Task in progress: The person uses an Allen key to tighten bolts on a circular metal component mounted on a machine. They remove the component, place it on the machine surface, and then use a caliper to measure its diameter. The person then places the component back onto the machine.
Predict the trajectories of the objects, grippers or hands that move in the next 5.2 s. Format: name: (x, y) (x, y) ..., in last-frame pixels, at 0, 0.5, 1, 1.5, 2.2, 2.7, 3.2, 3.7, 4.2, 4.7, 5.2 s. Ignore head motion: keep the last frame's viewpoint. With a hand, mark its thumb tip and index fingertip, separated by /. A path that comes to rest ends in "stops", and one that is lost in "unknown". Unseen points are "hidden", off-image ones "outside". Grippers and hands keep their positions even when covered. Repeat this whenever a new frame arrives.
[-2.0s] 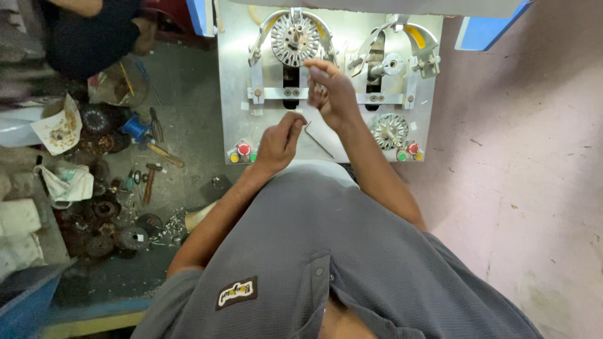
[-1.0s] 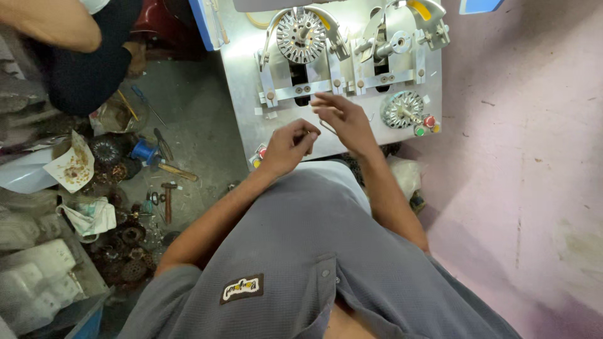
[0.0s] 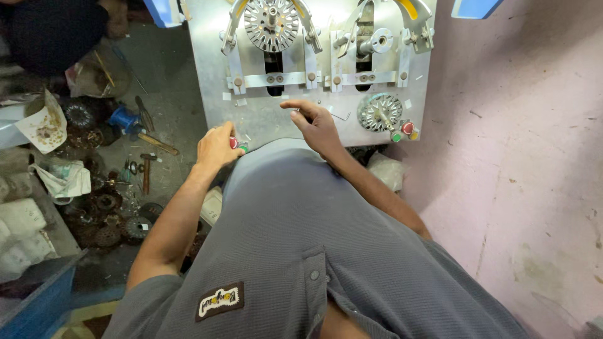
left hand: (243, 152)/(231, 135) (243, 153)/(231, 138) (236, 147)/(231, 140) (258, 113)/(257, 111) (283, 97)/(286, 99) (300, 114)/(299, 115) (311, 117)/(308, 116) (308, 113)/(305, 113) (298, 112)/(297, 112) (296, 112)/(294, 113) (303, 122)/(301, 120)
right hand: (292, 115)/(283, 107) (292, 120)/(283, 115) (292, 121)/(284, 118) (291, 123)/(285, 121) (290, 109)/(282, 100) (311, 13)/(307, 12) (303, 19)/(306, 22) (306, 23)/(310, 26) (310, 27)/(314, 29) (316, 8)/(317, 11) outside/(327, 2)

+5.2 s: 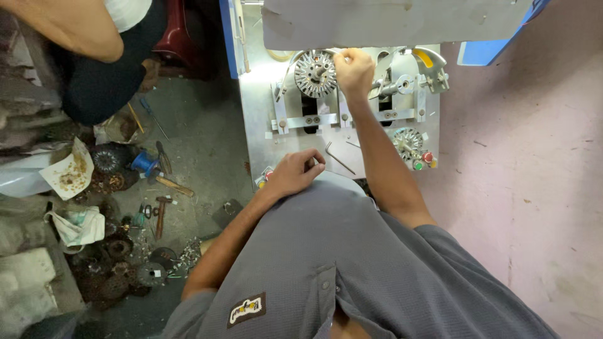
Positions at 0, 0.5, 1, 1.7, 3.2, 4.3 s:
thin silver Allen key: (352, 144) (352, 144) (352, 144) (352, 144) (316, 129) (308, 121)
left hand: (319, 166)/(317, 164) (320, 164)/(318, 161) (319, 165)/(317, 162) (310, 150)/(303, 146) (307, 109)/(307, 109) (288, 95)/(294, 94)
right hand: (332, 59)/(333, 65) (336, 72)/(337, 78) (327, 100)/(329, 98) (326, 171)/(332, 164) (319, 134)/(321, 131) (311, 126)/(313, 124)

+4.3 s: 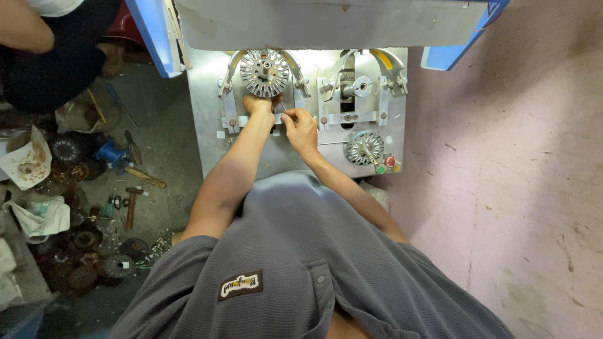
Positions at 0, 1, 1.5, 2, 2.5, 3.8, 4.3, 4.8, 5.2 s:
large dark Allen key: (330, 143) (330, 143) (330, 143) (330, 143) hidden (359, 159) (312, 153) (283, 149) (269, 142)
thin silver Allen key: (282, 109) (288, 105) (287, 104) (286, 103) (293, 122) (271, 155) stops
slotted metal stator with long shaft: (364, 147) (364, 147) (364, 147) (364, 147) (364, 147) (387, 151) (369, 149) (318, 145) (313, 144)
left hand: (263, 84)/(270, 84) (267, 85)/(273, 84) (267, 85)/(273, 85) (266, 86)/(271, 85) (279, 101)/(276, 100) (315, 157)/(311, 155) (275, 164)/(270, 161) (268, 158)/(260, 154) (259, 154)/(250, 151)
right hand: (284, 116)/(287, 113) (288, 114)/(289, 113) (288, 114)/(289, 113) (294, 105)/(292, 103) (300, 121)/(299, 122) (372, 152)/(373, 148) (346, 153)/(347, 152) (306, 153)/(305, 150) (304, 153)/(300, 148)

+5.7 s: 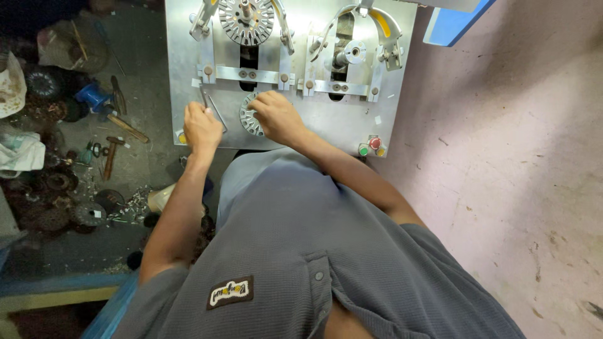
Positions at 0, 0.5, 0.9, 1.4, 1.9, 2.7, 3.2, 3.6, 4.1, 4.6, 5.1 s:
large dark Allen key: (204, 98) (179, 92) (199, 83) (194, 91) (189, 99) stops
thin silver Allen key: (218, 113) (214, 96) (230, 107) (260, 127) (283, 134) (290, 130) (292, 125) (300, 125) (296, 107) (286, 84) (274, 70)
slotted metal stator with copper winding: (247, 19) (247, 19) (247, 19) (257, 53) (252, 62) (257, 51) (248, 31) stops
left hand: (209, 111)/(203, 111) (184, 104)/(182, 108) (203, 96)/(195, 97) (243, 81)/(237, 61) (265, 81)/(246, 47) (269, 76)/(247, 49) (240, 84)/(228, 79) (211, 112)/(200, 109) (252, 91)/(252, 92) (269, 51)/(267, 50) (256, 43)/(256, 40)
right hand: (255, 118)/(250, 110) (225, 114)/(226, 114) (229, 119)/(227, 118) (280, 134)/(276, 129) (297, 141)/(298, 139) (303, 140)/(305, 138) (305, 138)/(307, 136) (308, 136)/(309, 133) (290, 115)/(291, 109) (276, 81)/(277, 75) (280, 72)/(276, 76)

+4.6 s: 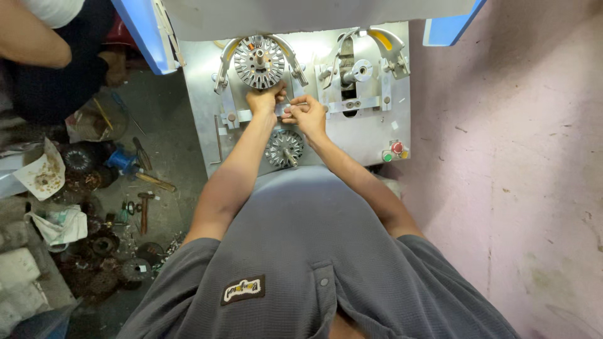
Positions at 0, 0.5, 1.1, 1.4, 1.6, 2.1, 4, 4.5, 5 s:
thin silver Allen key: (300, 105) (289, 96) (287, 93) (286, 94) (287, 93) (286, 96) hidden (282, 109) (291, 95)
left hand: (280, 82)/(278, 81) (267, 79)/(267, 76) (265, 81)/(267, 80) (266, 81)/(267, 80) (267, 81)/(267, 79) (269, 81)/(271, 82) (197, 35)/(210, 41) (271, 89)/(274, 87) (277, 84)/(277, 82)
right hand: (291, 106)/(291, 101) (293, 97)/(291, 102) (293, 95)/(294, 107) (291, 96)/(294, 104) (290, 97)/(296, 102) (291, 96)/(294, 102) (257, 89)/(281, 58) (291, 125)/(292, 115) (295, 107)/(296, 102)

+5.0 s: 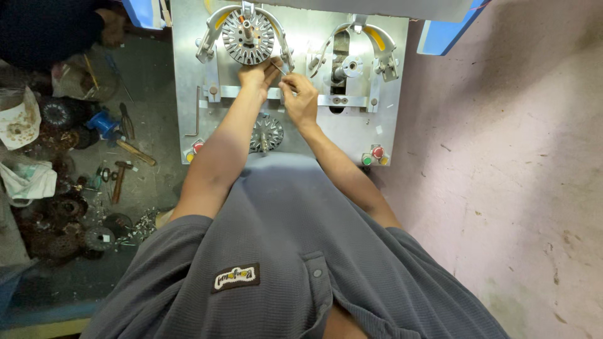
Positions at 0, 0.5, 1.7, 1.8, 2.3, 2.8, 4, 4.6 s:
thin silver Allen key: (281, 71) (276, 71) (274, 71) (274, 70) (276, 75) (279, 68) (313, 123) (315, 125)
left hand: (267, 57)/(268, 55) (253, 58)/(259, 55) (257, 58)/(262, 55) (257, 58)/(261, 55) (259, 58)/(261, 56) (263, 84)/(260, 78) (231, 121)/(220, 101) (269, 58)/(251, 37)
right hand: (283, 84)/(284, 79) (278, 86)/(278, 81) (284, 86)/(279, 77) (283, 86)/(279, 79) (283, 74)/(282, 83) (287, 73)/(287, 75) (329, 129)/(325, 132) (331, 129)/(327, 133)

